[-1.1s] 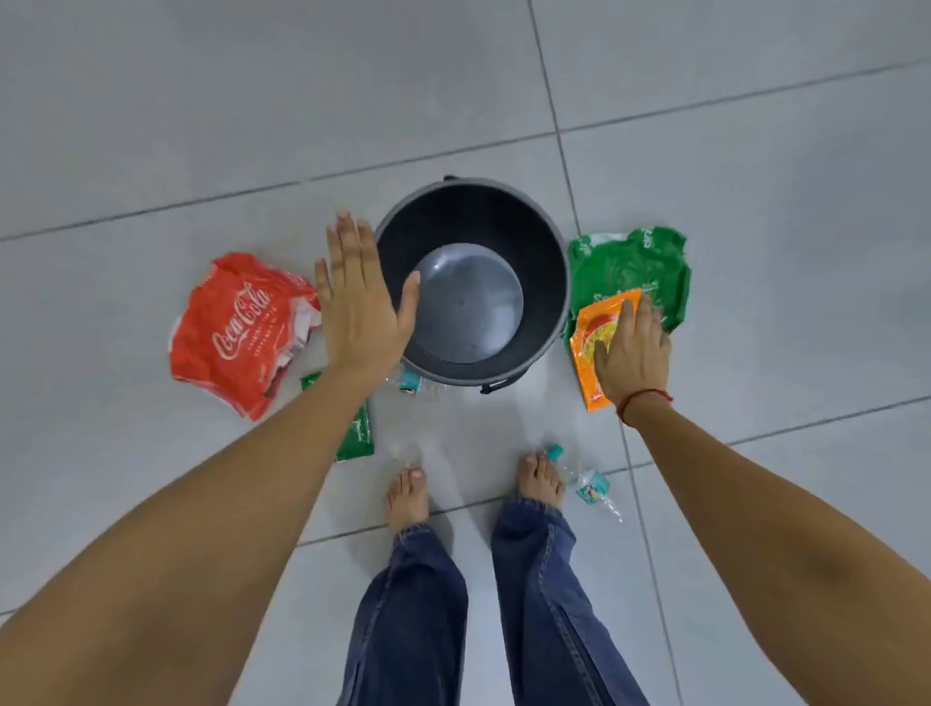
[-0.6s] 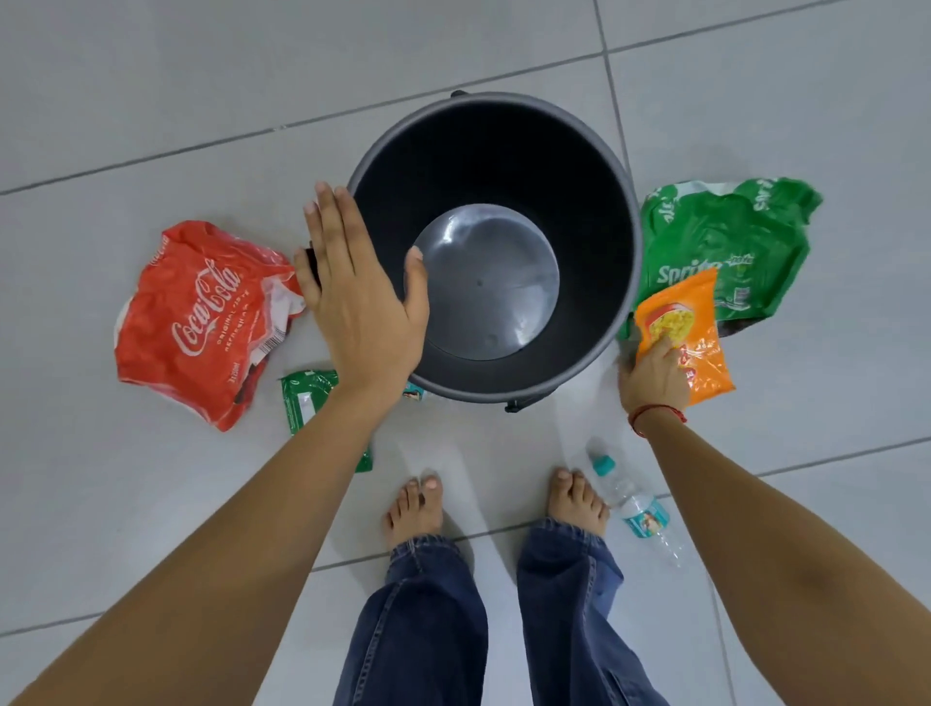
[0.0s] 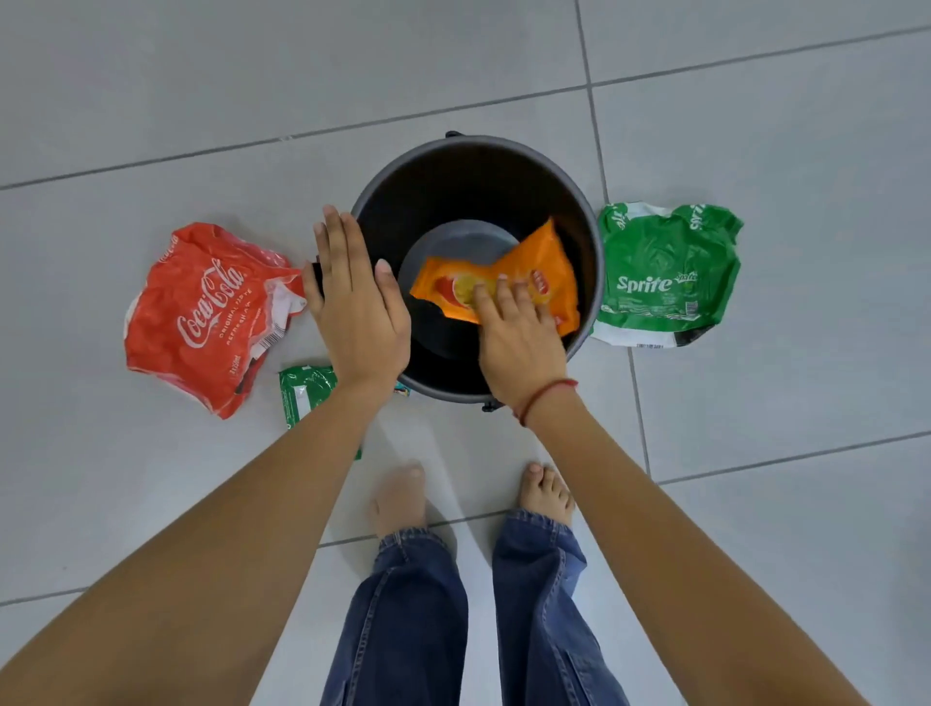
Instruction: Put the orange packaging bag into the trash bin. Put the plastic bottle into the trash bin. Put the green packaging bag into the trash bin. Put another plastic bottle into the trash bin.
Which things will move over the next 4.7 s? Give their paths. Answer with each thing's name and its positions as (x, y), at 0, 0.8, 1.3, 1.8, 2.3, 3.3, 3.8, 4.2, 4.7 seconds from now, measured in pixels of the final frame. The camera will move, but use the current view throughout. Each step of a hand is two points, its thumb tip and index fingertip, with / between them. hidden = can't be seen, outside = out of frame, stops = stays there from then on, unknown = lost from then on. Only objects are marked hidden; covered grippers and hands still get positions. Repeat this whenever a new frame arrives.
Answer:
orange snack bag: (502, 287) (474, 324) (474, 324) (474, 324) (474, 324) hidden hidden hidden hidden
clear plastic bottle with teal cap: (597, 482) (590, 456) (517, 257) (463, 295) hidden hidden hidden hidden hidden
green Sprite packaging bag: (665, 274) (665, 274) (665, 274) (671, 270) (688, 240) (452, 281) (436, 305) stops
clear plastic bottle with teal cap: (402, 389) (402, 389) (402, 389) (402, 389) (402, 389) (402, 389) (389, 372) (327, 403) (467, 329)
left hand: (376, 260)/(340, 213) (389, 256)/(339, 213) (395, 258)/(343, 214) (393, 254)/(342, 212) (398, 255)/(346, 213) (346, 274)/(300, 231) (405, 362)/(382, 375) (355, 401)/(318, 411) (391, 292)/(349, 267)
right hand: (489, 329)/(484, 282) (574, 473)/(598, 448) (482, 194)/(527, 174) (585, 337)/(631, 281) (629, 258)/(654, 245) (420, 332)/(444, 257) (530, 238)/(590, 175) stops

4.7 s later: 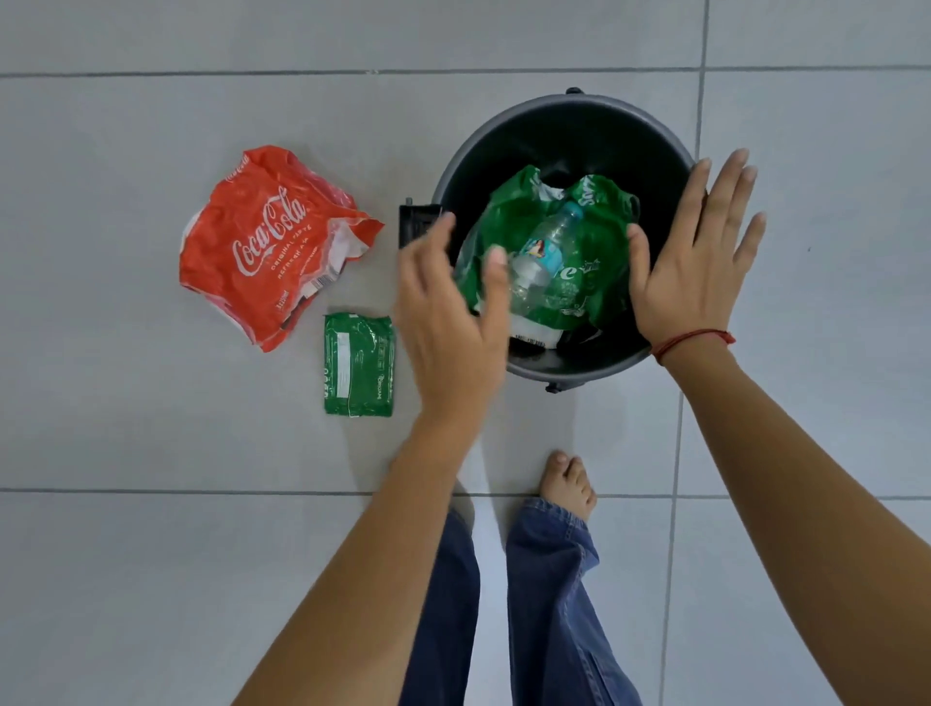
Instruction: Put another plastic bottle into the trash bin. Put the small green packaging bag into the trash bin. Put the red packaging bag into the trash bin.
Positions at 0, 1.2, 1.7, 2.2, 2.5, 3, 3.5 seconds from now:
small green packet: (358, 364) (521, 223) (556, 254) (556, 254) (556, 254) hidden hidden
red Coca-Cola packaging bag: (271, 243) (271, 243) (271, 243) (300, 273) (318, 226) (547, 243) (530, 255)
left hand: (495, 247)/(450, 213) (517, 271)/(511, 192) (480, 218)/(453, 169) (330, 320)/(303, 312) (345, 273)/(321, 256) (571, 300)/(541, 231) (546, 322)/(531, 250)
right hand: (641, 218)/(714, 161) (650, 213)/(714, 162) (655, 214)/(716, 163) (657, 214)/(719, 162) (658, 214)/(715, 163) (672, 219)/(712, 166) (655, 216)/(712, 165)

